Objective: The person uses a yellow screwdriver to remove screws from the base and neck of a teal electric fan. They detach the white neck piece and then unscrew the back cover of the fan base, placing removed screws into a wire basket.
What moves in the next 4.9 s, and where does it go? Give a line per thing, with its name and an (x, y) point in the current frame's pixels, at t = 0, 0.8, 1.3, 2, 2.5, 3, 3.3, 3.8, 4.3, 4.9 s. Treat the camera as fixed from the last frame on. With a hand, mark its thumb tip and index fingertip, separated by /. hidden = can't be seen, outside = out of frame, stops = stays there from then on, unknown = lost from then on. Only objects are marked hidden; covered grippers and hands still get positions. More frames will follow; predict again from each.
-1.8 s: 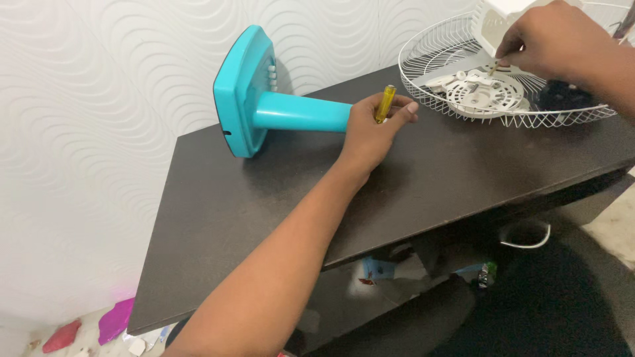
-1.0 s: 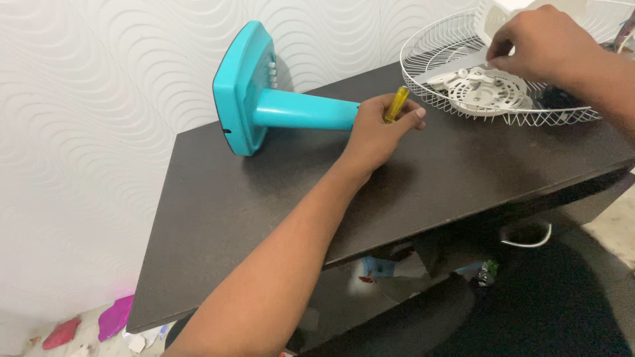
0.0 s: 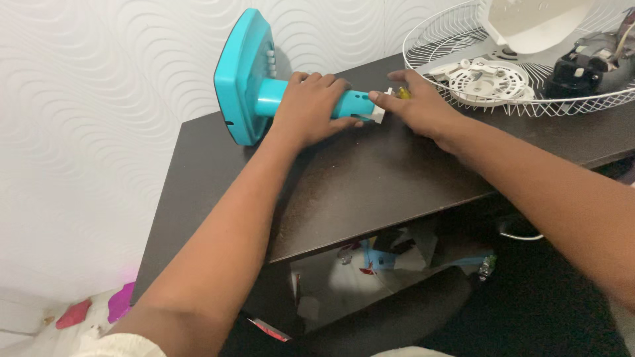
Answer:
teal fan base with stand: (266, 91) (253, 93) (247, 94) (256, 93) (262, 92) (269, 92) (260, 85) (291, 81) (308, 71) (303, 81)
yellow screwdriver: (404, 94) (424, 126) (429, 126) (482, 7) (434, 43) (388, 78) (389, 75) (391, 69) (346, 87) (366, 80)
white plastic neck piece: (380, 109) (376, 90) (388, 76) (467, 27) (442, 57) (428, 52) stops
left hand: (358, 126)/(345, 85) (353, 106)/(332, 67) (351, 99)/(326, 60) (357, 111)/(339, 73) (358, 117)/(345, 83) (363, 135)/(349, 98) (341, 82)/(328, 49) (225, 66)/(224, 69) (295, 93)/(241, 70) (234, 53)/(203, 44)
right hand: (374, 91)/(392, 80) (380, 78)/(384, 91) (398, 65)/(402, 78) (454, 42)/(475, 21) (468, 49)/(445, 47) (370, 87)/(374, 84) (356, 92)/(363, 93) (364, 108)/(368, 77) (312, 103)/(340, 74) (358, 65)/(349, 45)

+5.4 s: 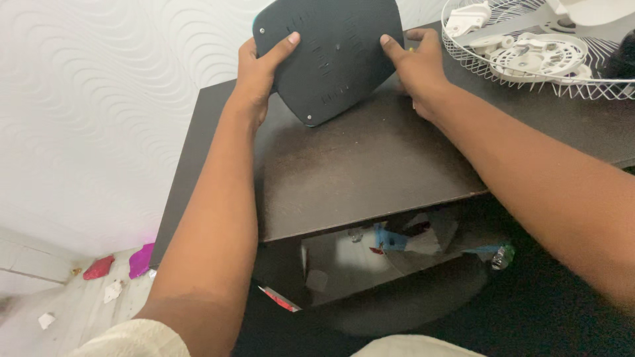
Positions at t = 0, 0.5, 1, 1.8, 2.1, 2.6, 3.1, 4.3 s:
teal fan base with stand: (332, 52) (350, 47) (373, 47) (380, 50) (379, 47) stops
yellow screwdriver: (410, 50) (422, 95) (381, 93) (388, 104) (388, 107) (389, 108) (378, 95) hidden
small silver screw: (309, 117) (309, 117) (309, 117) (309, 117) (353, 122) (353, 121) (354, 115) (352, 110)
left hand: (294, 42)/(289, 39) (320, 77)/(311, 66) (345, 70)/(337, 65) (351, 64)/(350, 72) stops
right hand: (386, 42)/(412, 35) (432, 43)/(426, 45) (391, 86)/(394, 90) (377, 107)/(375, 101) (378, 108)/(375, 103) (378, 109)/(376, 101) (365, 98)/(380, 100) (366, 101)/(384, 98)

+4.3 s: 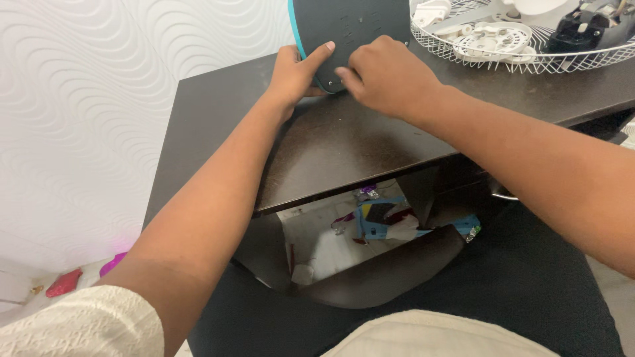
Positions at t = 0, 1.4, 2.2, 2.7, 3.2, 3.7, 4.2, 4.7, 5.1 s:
teal fan base with stand: (352, 24) (349, 24) (350, 22) (351, 24) (351, 28) (353, 31) (336, 29) (319, 33) (325, 33)
yellow screwdriver: hidden (357, 76) (361, 73) (363, 74) (359, 65) (345, 75) (380, 54) (389, 62) (385, 70)
small silver screw: (330, 83) (329, 84) (330, 83) (331, 83) (330, 83) (331, 84) (356, 67) hidden hidden
left hand: (331, 45)/(328, 59) (330, 45)/(326, 58) (331, 45)/(330, 58) (331, 45)/(329, 57) (329, 45)/(327, 59) (333, 45)/(329, 60) (300, 43)/(278, 51) (263, 21)/(265, 43) (281, 11)/outside
right hand: (343, 81)/(361, 79) (345, 78)/(351, 75) (347, 77)/(352, 72) (350, 81)/(358, 74) (347, 83)/(353, 79) (334, 85)/(341, 79) (360, 65)/(354, 56) (375, 92)/(375, 75) (371, 91)/(378, 81)

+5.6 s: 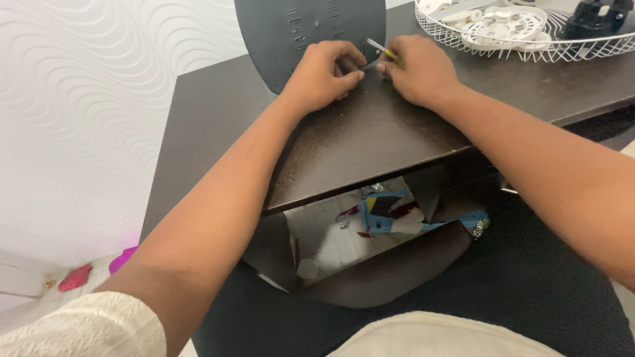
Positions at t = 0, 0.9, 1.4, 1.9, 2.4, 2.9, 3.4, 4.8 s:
teal fan base with stand: (313, 26) (313, 26) (313, 26) (313, 26) (313, 26) (313, 26) (313, 26) (327, 33)
yellow screwdriver: (387, 52) (455, 6) outside (467, 0) (452, 10) (448, 14) hidden (403, 50)
left hand: (359, 75)/(359, 66) (360, 63)/(358, 50) (362, 70)/(362, 55) (362, 70)/(363, 54) (363, 71)/(364, 56) (364, 71)/(365, 56) (322, 19)/(309, 3) (306, 51)/(289, 40)
right hand: (377, 67)/(384, 64) (427, 25)/(432, 18) (469, 9)/(469, 12) (458, 20)/(463, 13) (453, 30)/(461, 14) (457, 29)/(458, 19) unknown

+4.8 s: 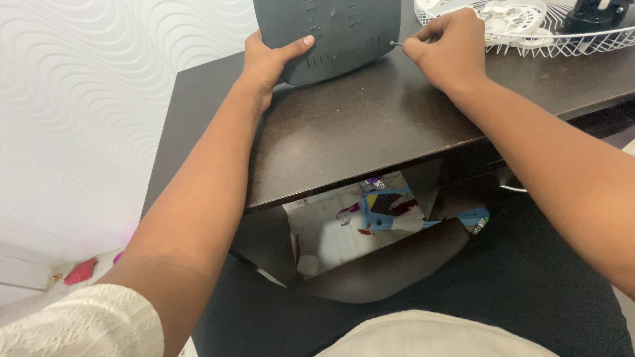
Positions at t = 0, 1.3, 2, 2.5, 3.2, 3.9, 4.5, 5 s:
teal fan base with stand: (330, 22) (324, 18) (315, 10) (315, 6) (318, 9) (320, 11) stops
yellow screwdriver: (409, 43) (390, 48) (390, 48) (403, 50) (401, 51) (411, 46) stops
left hand: (310, 44)/(294, 33) (305, 46)/(292, 29) (301, 52)/(287, 38) (303, 54)/(289, 43) stops
right hand: (413, 43)/(419, 41) (402, 55)/(402, 53) (397, 56)/(397, 54) (402, 55)/(403, 49) (402, 52)/(412, 53) (404, 51)/(406, 44) (401, 49)/(409, 45) (404, 52)/(412, 42)

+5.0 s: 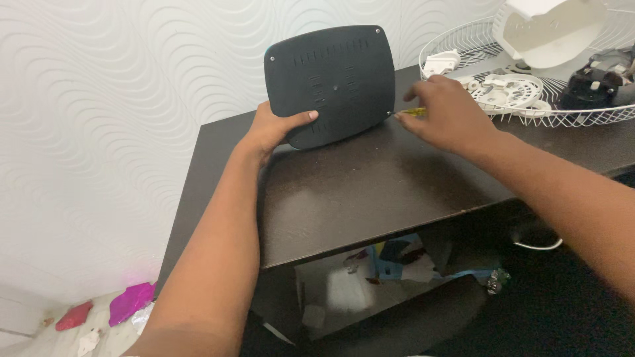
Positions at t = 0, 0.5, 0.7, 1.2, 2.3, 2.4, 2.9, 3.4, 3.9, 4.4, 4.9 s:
yellow screwdriver: (412, 112) (411, 112) (412, 109) (412, 109) (405, 92) (404, 93) (402, 101) (417, 98) (414, 107) (418, 104) (477, 43)
small silver screw: (389, 113) (389, 112) (388, 112) (388, 113) (391, 112) (391, 112) (387, 117) (388, 110) (383, 118) (385, 115) (451, 70)
left hand: (315, 117)/(301, 104) (316, 116)/(302, 104) (315, 117)/(299, 105) (315, 117)/(302, 105) (315, 118)/(302, 103) (315, 118)/(303, 103) (311, 113)/(291, 95) (385, 124)/(386, 93) (383, 122)/(380, 118) (383, 122)/(379, 115) (387, 123)/(383, 111)
right hand: (405, 116)/(412, 108) (405, 119)/(409, 107) (405, 109)/(412, 108) (403, 112)/(412, 110) (390, 119)/(404, 105) (387, 120)/(401, 108) (390, 120)/(395, 115) (389, 113)/(391, 107) (386, 121)/(389, 122) (386, 117)/(390, 119) (452, 70)/(456, 65)

